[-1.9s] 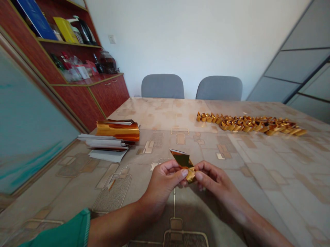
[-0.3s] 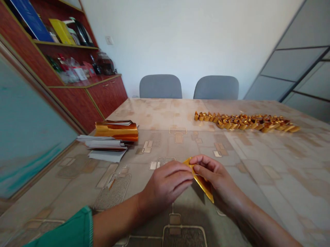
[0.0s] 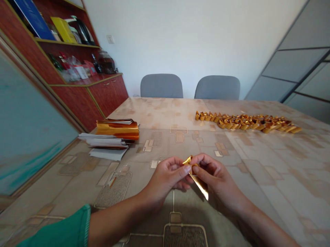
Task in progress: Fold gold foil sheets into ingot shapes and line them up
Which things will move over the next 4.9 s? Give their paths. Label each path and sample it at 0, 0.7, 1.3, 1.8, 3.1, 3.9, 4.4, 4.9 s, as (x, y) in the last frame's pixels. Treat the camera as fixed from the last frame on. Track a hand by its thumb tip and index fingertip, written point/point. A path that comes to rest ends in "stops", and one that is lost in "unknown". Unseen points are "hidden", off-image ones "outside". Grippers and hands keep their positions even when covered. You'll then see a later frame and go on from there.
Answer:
folded gold foil ingot: (196, 178) (189, 168) (192, 172) (188, 165) stops
left hand: (193, 167)/(185, 168) (187, 162)/(179, 166) (189, 166)/(180, 167) (191, 166)/(180, 169) (192, 169)/(184, 170) (191, 168)/(183, 170) (191, 168)/(184, 170) (192, 169)/(186, 168)
right hand: (193, 166)/(192, 167) (197, 162)/(191, 161) (196, 186)/(186, 180) (193, 172)/(193, 179) (191, 173)/(190, 171) (192, 172)/(196, 180) (192, 171)/(194, 176) (192, 169)/(196, 176)

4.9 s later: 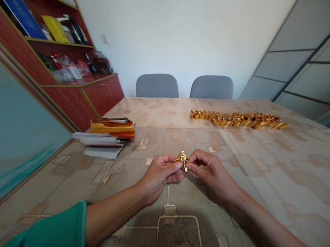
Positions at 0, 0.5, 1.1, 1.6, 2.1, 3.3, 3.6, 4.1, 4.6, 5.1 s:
folded gold foil ingot: (183, 161) (182, 161) (184, 160) (183, 160) (184, 161) (186, 168) (188, 168) (184, 161) (180, 156) (181, 160)
left hand: (185, 164)/(180, 163) (184, 163)/(179, 163) (185, 162)/(182, 164) (185, 160)/(181, 161) (186, 160)/(181, 161) (187, 168)/(180, 172) (188, 167)/(181, 170) (186, 164)/(179, 166) (182, 158)/(176, 160) (183, 161)/(179, 163)

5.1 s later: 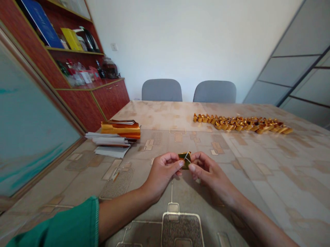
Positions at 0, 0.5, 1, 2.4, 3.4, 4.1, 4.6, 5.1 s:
folded gold foil ingot: (185, 161) (189, 161) (189, 164) (198, 174) (192, 175) (190, 175) (190, 175) (189, 172)
left hand: (187, 161)/(183, 163) (184, 160)/(182, 162) (187, 160)/(181, 163) (192, 170)/(191, 172) (190, 171)/(186, 166) (193, 170)/(186, 167) (193, 169)/(186, 168) (192, 164)/(186, 168)
right hand: (189, 165)/(190, 167) (189, 162)/(194, 169) (195, 161)/(190, 167) (200, 165)/(198, 175) (197, 166)/(196, 174) (195, 169)/(193, 176) (195, 168)/(192, 177) (195, 167)/(198, 181)

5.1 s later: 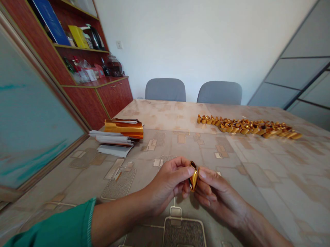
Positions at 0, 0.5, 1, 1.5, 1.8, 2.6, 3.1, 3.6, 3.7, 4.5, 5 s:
folded gold foil ingot: (193, 176) (194, 178) (196, 171) (200, 165) (200, 169) (196, 162) (197, 171) (195, 174) (195, 171) (197, 179) (192, 181)
left hand: (197, 169)/(190, 172) (198, 174)/(190, 172) (192, 164)/(193, 167) (196, 176)/(194, 161) (199, 178)/(194, 160) (196, 174)/(190, 156) (189, 172)/(195, 157) (190, 166)/(194, 161) (191, 167)/(194, 163) (194, 173)/(195, 168) (198, 174)/(193, 170)
right hand: (200, 171)/(202, 187) (200, 172)/(202, 186) (202, 169)/(197, 175) (206, 164)/(204, 175) (206, 171)/(201, 174) (204, 173)/(198, 174) (208, 173)/(200, 184) (202, 181)/(200, 184) (203, 179)/(199, 182) (202, 174)/(194, 176) (199, 175)/(196, 182)

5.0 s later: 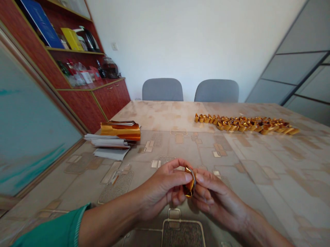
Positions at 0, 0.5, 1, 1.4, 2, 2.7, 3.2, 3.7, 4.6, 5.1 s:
folded gold foil ingot: (190, 182) (190, 182) (193, 178) (189, 180) (189, 180) (195, 179) (196, 179) (192, 172) (184, 164) (216, 134)
left hand: (195, 175)/(190, 171) (193, 174)/(190, 170) (191, 173)/(191, 168) (194, 177)/(188, 171) (192, 170)/(188, 172) (191, 174)/(188, 168) (192, 178)/(188, 172) (186, 171)/(189, 165) (181, 164)/(180, 159) (184, 172)/(181, 165)
right hand: (197, 176)/(193, 182) (197, 173)/(196, 182) (199, 172)/(197, 179) (197, 175)/(196, 185) (196, 174)/(196, 184) (198, 170)/(192, 172) (190, 177)/(192, 175) (195, 167)/(190, 168) (190, 173)/(184, 171) (218, 138)/(216, 139)

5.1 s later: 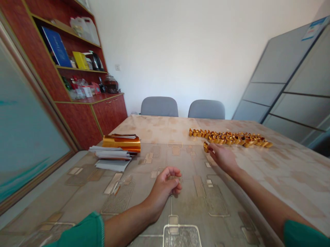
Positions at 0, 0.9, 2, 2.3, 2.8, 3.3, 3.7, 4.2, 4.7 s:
folded gold foil ingot: (207, 147) (206, 140) stops
gold foil sheet with white back: hidden hidden (124, 137) (157, 146) (193, 182) (192, 214) (192, 204) (190, 205) (189, 203)
stack of gold and white foil sheets: (118, 151) (118, 151) (118, 151) (118, 151) (118, 151) (118, 151) (118, 151) (120, 148) (122, 146)
left hand: (181, 180)/(178, 174) (182, 175)/(184, 176) (119, 129)/(118, 130) (142, 137)/(145, 132) (175, 181)/(180, 183) (172, 221)/(176, 219) (176, 220)/(174, 221) unknown
right hand: (209, 151)/(208, 152) (208, 151)/(205, 151) (203, 174)/(202, 178) (200, 178)/(194, 159) (204, 184)/(200, 179) (211, 227)/(195, 219) (205, 225)/(198, 222) (204, 216)/(199, 220) (204, 215)/(199, 220)

